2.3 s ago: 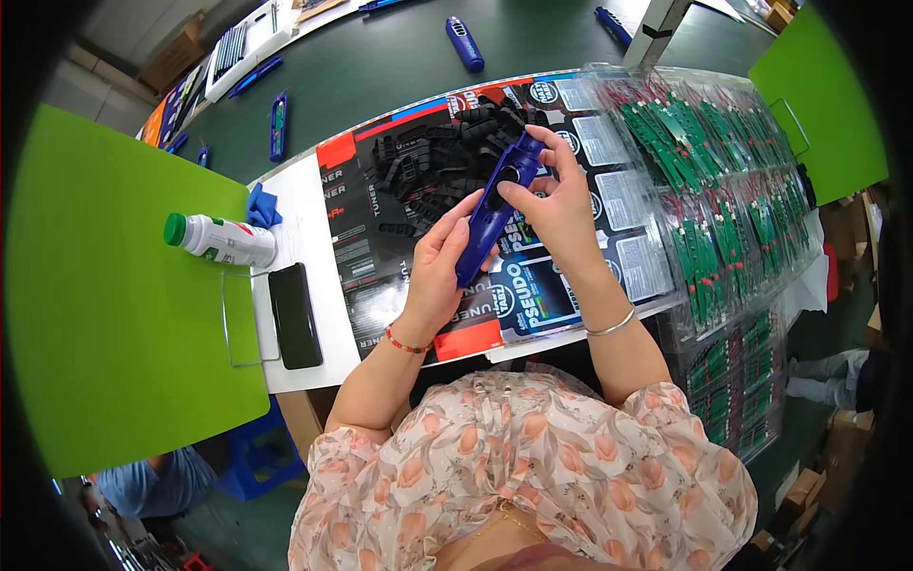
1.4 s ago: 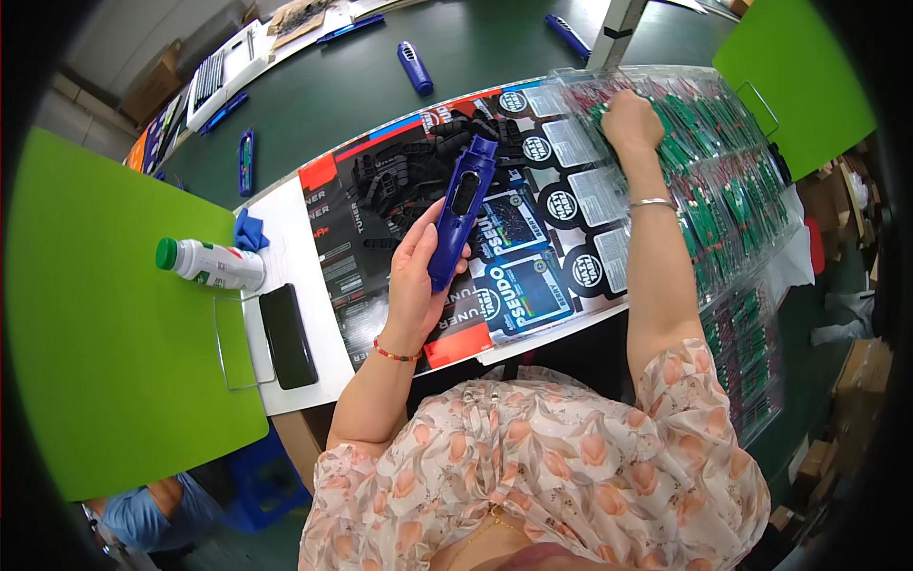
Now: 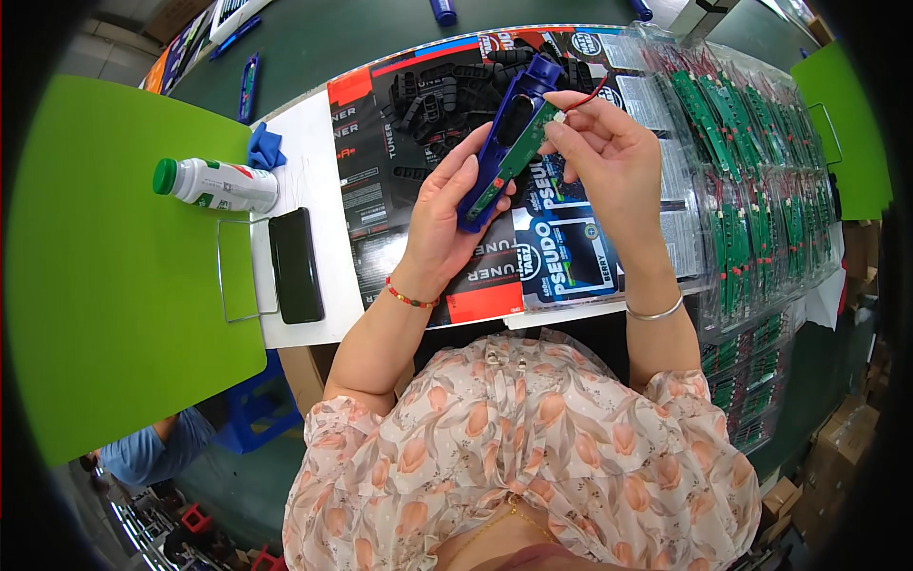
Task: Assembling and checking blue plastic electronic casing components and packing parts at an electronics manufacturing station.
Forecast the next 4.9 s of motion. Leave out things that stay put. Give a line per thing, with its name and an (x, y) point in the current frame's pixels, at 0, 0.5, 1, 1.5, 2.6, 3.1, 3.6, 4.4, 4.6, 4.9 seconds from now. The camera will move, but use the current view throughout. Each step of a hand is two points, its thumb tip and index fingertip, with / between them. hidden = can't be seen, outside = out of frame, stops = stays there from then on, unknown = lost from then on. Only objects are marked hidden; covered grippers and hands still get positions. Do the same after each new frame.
blue plastic casing: (505, 143) (516, 152) (526, 142) (547, 127) (259, 64) stops
blue plastic casing: (444, 10) (444, 10) (444, 10) (444, 10) (372, 0) (470, 73) (551, 160) (538, 163) (535, 164) (522, 158)
green circuit board with wires: (515, 157) (519, 158) (528, 146) (556, 124) (254, 70) stops
black button insert: hidden hidden hidden hidden (574, 109) (592, 105) (543, 139) (522, 141) (524, 139) (512, 135)
left hand: (470, 156)/(489, 127) (481, 161)/(500, 132) (518, 191)/(497, 134) (510, 188)/(513, 151) (383, 18)/(365, 4) (436, 74)/(451, 54) (500, 158)/(518, 137) (488, 162)/(507, 137) (487, 160)/(505, 135) (476, 155)/(493, 131)
right hand: (551, 126)/(545, 100) (539, 134)/(549, 95) (525, 138)/(539, 104) (521, 130)/(539, 101) (580, 145)/(585, 111) (587, 117)/(585, 94) (551, 143)/(557, 119) (637, 90)/(643, 73) (699, 89)/(700, 84) (707, 82)/(709, 85)

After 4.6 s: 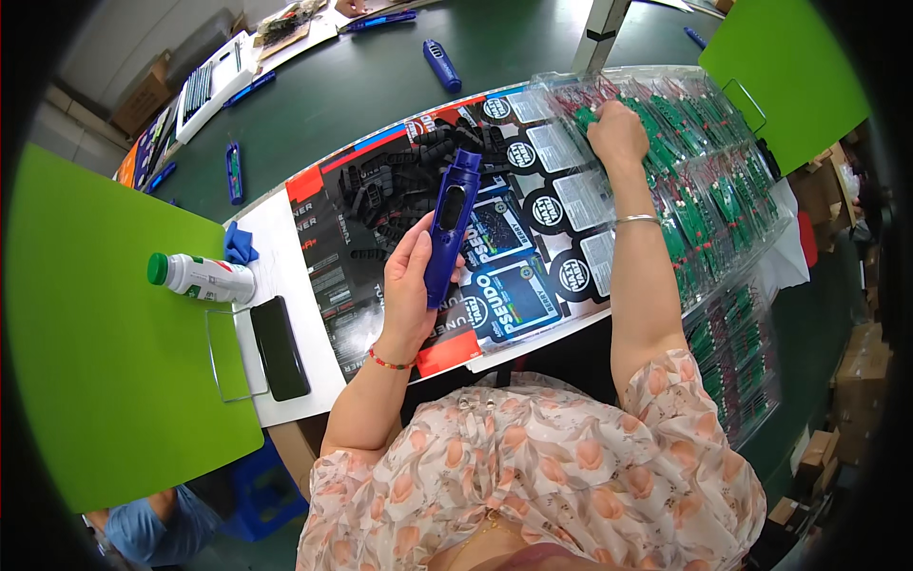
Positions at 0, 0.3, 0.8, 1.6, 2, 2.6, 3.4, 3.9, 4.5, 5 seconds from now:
blue plastic casing: (451, 227) (441, 225) (438, 220) (433, 219) (432, 220) (432, 221) (429, 225) (431, 228) (436, 224) (448, 201)
green circuit board with wires: (588, 123) (591, 129) (519, 190) (439, 225) (435, 227) (430, 229) (426, 230) (426, 234) (434, 225) (448, 199)
left hand: (422, 232)/(436, 209) (413, 230)/(425, 207) (407, 227)/(423, 204) (411, 228)/(427, 205) (409, 227)/(425, 204) (411, 228)/(424, 205) (408, 229)/(430, 205) (411, 232)/(430, 210) (414, 228)/(432, 206) (453, 252)/(445, 214)
right hand: (602, 117)/(602, 112) (605, 109)/(609, 110) (500, 171)/(515, 136) (464, 206)/(464, 179) (458, 210)/(461, 184) (451, 212)/(455, 170) (457, 197)/(454, 178) (461, 205)/(459, 185) (452, 202)/(472, 160) (452, 196)/(460, 189)

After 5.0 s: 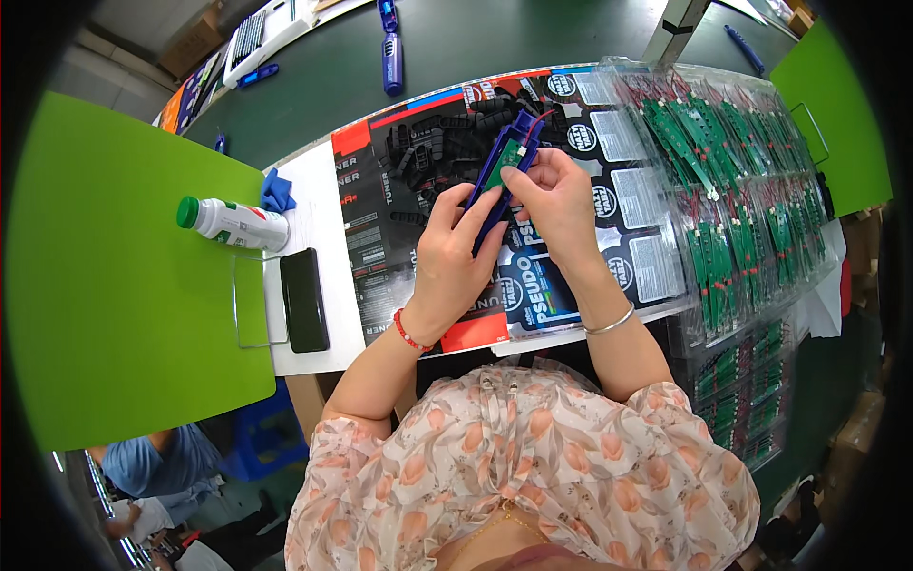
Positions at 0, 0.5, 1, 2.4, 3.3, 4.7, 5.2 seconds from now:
blue plastic casing: (501, 177) (500, 153) (318, 80) (263, 136) stops
blue plastic casing: (392, 63) (392, 63) (392, 63) (468, 184) (486, 202) (505, 221) (504, 211)
green circuit board with wires: (501, 174) (502, 153) (318, 80) (263, 136) stops
black button insert: hidden hidden hidden (537, 156) (478, 249) (519, 196) (504, 189)
left hand: (498, 229)/(496, 187) (482, 214)/(482, 175) (324, 93)/(314, 91) (433, 184)/(453, 158) (462, 203)/(480, 175) (486, 215)/(500, 186) (472, 207)/(489, 182)
right hand: (505, 170)/(514, 163) (507, 172)/(525, 150) (605, 456)/(648, 471) (550, 172)/(538, 153) (490, 249)/(487, 230) (522, 193)/(535, 142) (659, 117)/(664, 108)

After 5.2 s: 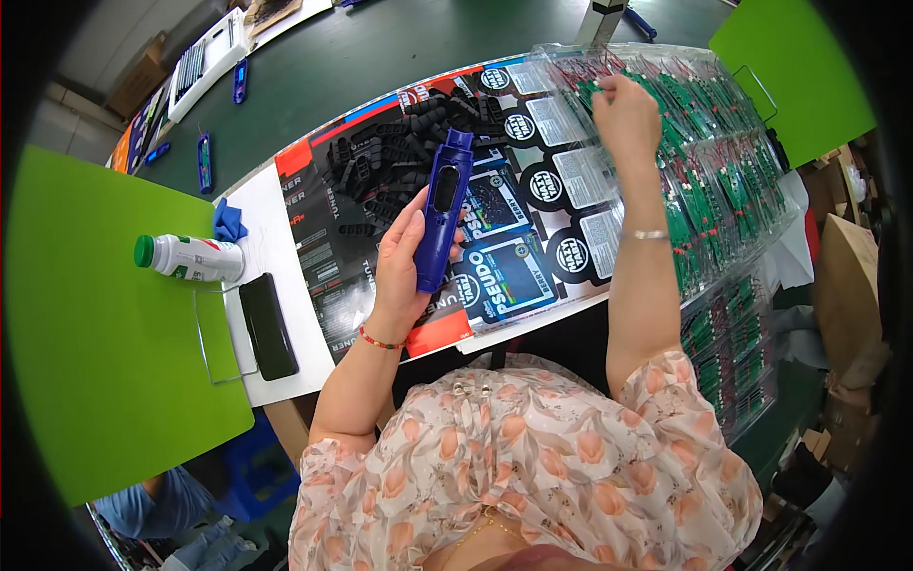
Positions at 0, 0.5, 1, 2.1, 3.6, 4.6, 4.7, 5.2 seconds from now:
blue plastic casing: (444, 208) (439, 210) (433, 208) (426, 210) (447, 210) (404, 139) (312, 95) (280, 94)
green circuit board with wires: (591, 97) (610, 97) (489, 233) (425, 226) (447, 206) (405, 139) (312, 95) (280, 94)
left hand: (415, 211)/(430, 184) (414, 212)/(430, 185) (410, 211)/(425, 181) (411, 213)/(426, 181) (444, 222)/(443, 184) (406, 199)/(400, 166) (314, 122)/(307, 109) (290, 103)/(280, 101)
right hand: (594, 95)/(598, 86) (612, 84)/(617, 86) (489, 208)/(494, 204) (472, 187)/(476, 154) (464, 201)/(478, 154) (460, 198)/(462, 179) (488, 220)/(489, 194) (517, 241)/(515, 229)

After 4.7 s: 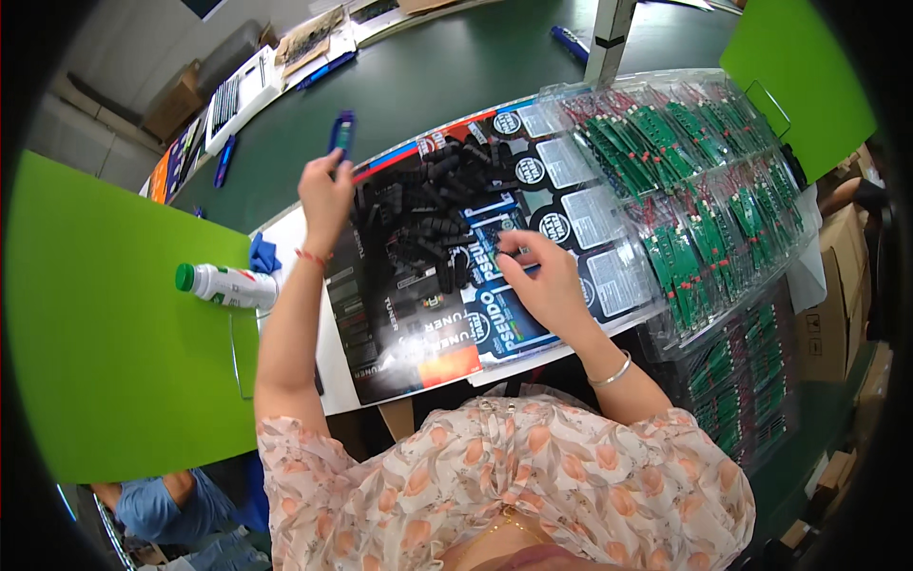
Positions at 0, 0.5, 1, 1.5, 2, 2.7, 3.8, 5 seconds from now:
blue plastic casing: (341, 141) (311, 136) (302, 138) (230, 194) stops
blue plastic casing: (571, 44) (571, 44) (571, 44) (571, 44) (571, 44) (571, 44) hidden (521, 58)
green circuit board with wires: (341, 141) (311, 137) (302, 138) (234, 191) stops
black button insert: hidden hidden (507, 187) (498, 185) (527, 239) (530, 236) (542, 233) (530, 253)
left hand: (344, 165)/(337, 152) (323, 141)/(314, 139) (322, 141)/(302, 127) (367, 193)/(356, 175) (336, 201)/(337, 193) (336, 202)/(338, 194) (336, 200)/(337, 190) (499, 82)/(481, 67)
right hand: (501, 263)/(503, 238) (530, 281)/(528, 270) (514, 205)/(508, 189) (510, 202)/(511, 198) (520, 247)/(527, 229) (525, 243)/(530, 223) (542, 237)/(540, 223) (527, 264)/(530, 243)

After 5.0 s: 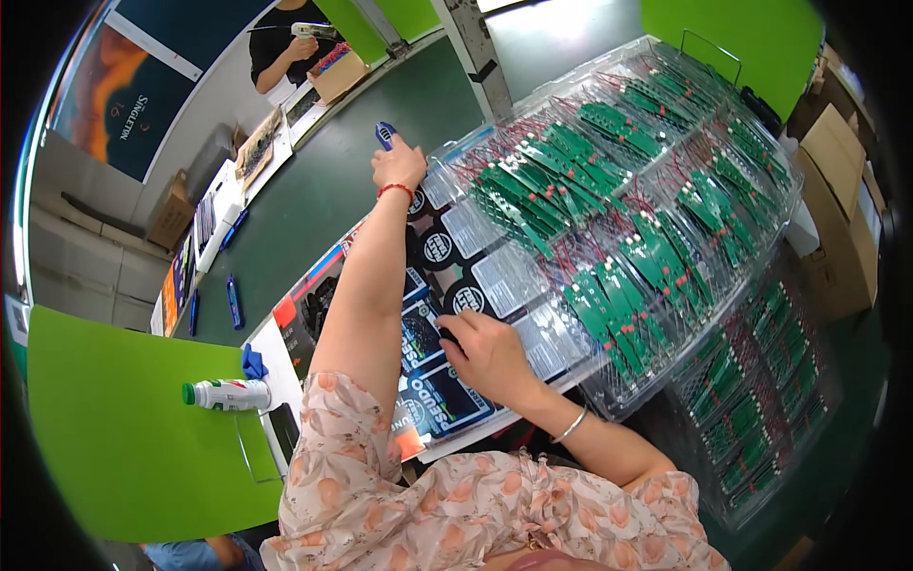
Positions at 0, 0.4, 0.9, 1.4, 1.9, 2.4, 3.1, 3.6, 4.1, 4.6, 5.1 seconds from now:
blue plastic casing: (387, 138) (354, 156) (306, 443) (354, 455) (359, 466) (361, 478) (378, 474) (371, 474) (376, 465) (382, 469) (395, 459)
green circuit board with wires: hidden hidden hidden hidden hidden hidden hidden hidden (608, 278) (622, 264) (449, 407)
black button insert: (447, 333) (452, 333) (456, 311) (417, 374) (408, 400) (412, 403) (425, 404) (414, 393) (420, 381) (422, 381) (439, 380)
left hand: (413, 151)/(394, 141) (366, 169)/(352, 155) (353, 384)/(373, 352) (392, 416)/(403, 378) (398, 429)/(408, 394) (398, 441)/(401, 400) (408, 440)/(410, 401) (398, 427)/(403, 390) (404, 416)/(408, 378) (406, 417)/(410, 378) (419, 419)/(426, 379)
right hand: (447, 343)/(443, 323) (448, 339)/(444, 321) (454, 323)/(452, 304) (416, 382)/(411, 363) (410, 400)/(400, 370) (405, 412)/(401, 362) (423, 399)/(418, 350) (457, 389)/(456, 353) (606, 273)/(606, 253) (635, 258)/(622, 225) (465, 395)/(465, 342)

